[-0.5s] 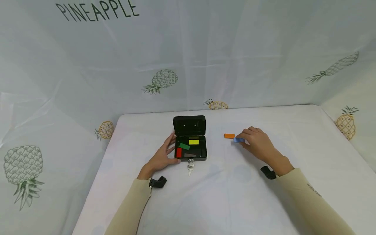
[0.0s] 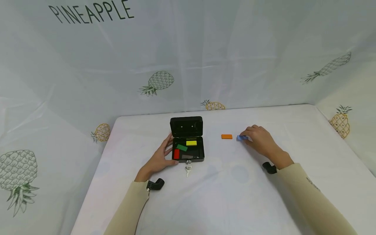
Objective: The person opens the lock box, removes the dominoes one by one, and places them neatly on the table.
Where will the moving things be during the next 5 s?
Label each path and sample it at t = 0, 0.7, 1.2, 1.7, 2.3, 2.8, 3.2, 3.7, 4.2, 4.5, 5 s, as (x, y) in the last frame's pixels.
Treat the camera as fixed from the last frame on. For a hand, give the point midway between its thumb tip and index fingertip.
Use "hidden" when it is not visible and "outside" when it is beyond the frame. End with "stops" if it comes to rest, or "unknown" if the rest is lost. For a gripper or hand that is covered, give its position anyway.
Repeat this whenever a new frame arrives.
brown domino: (187, 157) (187, 157) (187, 157) (187, 157) (187, 157) (187, 157) (187, 157) (187, 156) (188, 154) (188, 153) (193, 148)
right hand: (246, 140) (243, 139) (237, 139) (214, 148) (192, 154) (187, 156) (186, 156) (186, 155) (187, 156) (188, 156) (194, 152)

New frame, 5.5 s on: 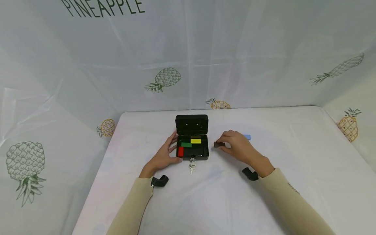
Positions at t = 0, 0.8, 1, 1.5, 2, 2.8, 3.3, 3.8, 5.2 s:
brown domino: (219, 144) (232, 143) stops
yellow domino: (196, 141) (196, 141) (196, 141) (196, 141) (196, 141) (196, 141) (194, 141) (195, 143) (209, 139)
right hand: (220, 147) (234, 146) (234, 145) (233, 144) (223, 143) (201, 145) (198, 145) (200, 147) (213, 141)

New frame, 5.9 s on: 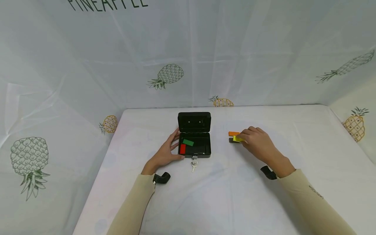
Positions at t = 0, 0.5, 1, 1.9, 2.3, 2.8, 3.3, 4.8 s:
yellow domino: (238, 138) (247, 140) stops
green domino: (188, 142) (188, 142) (188, 142) (188, 142) (188, 142) (188, 142) (187, 142) (196, 141)
right hand: (243, 142) (252, 143) (252, 144) (232, 141) (214, 141) (196, 144) (189, 144) (198, 143)

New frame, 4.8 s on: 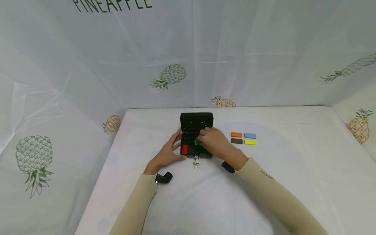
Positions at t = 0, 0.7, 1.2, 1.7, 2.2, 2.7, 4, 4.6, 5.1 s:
green domino: (198, 142) (216, 142) (230, 146) (235, 147) (237, 147) (237, 147) (240, 147) stops
right hand: (200, 144) (218, 144) (233, 148) (239, 149) (241, 150) (239, 149) (198, 150) (192, 151) (191, 152)

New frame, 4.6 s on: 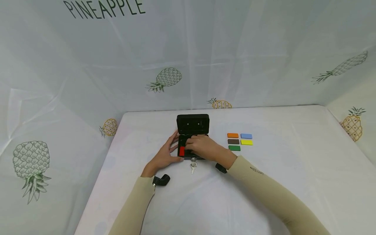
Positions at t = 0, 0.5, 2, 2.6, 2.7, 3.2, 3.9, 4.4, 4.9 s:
red domino: (182, 151) (183, 151) (190, 150) (197, 147) (200, 146) (215, 144) (239, 145) (249, 147) (248, 149)
right hand: (189, 153) (188, 153) (190, 151) (199, 149) (201, 149) (217, 146) (241, 148) (252, 151) (251, 152)

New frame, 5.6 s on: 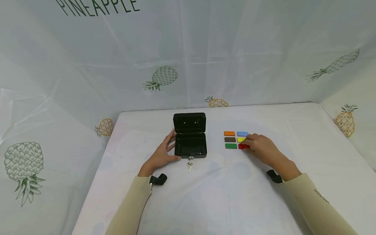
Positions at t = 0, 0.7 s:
right hand: (247, 150) (256, 152)

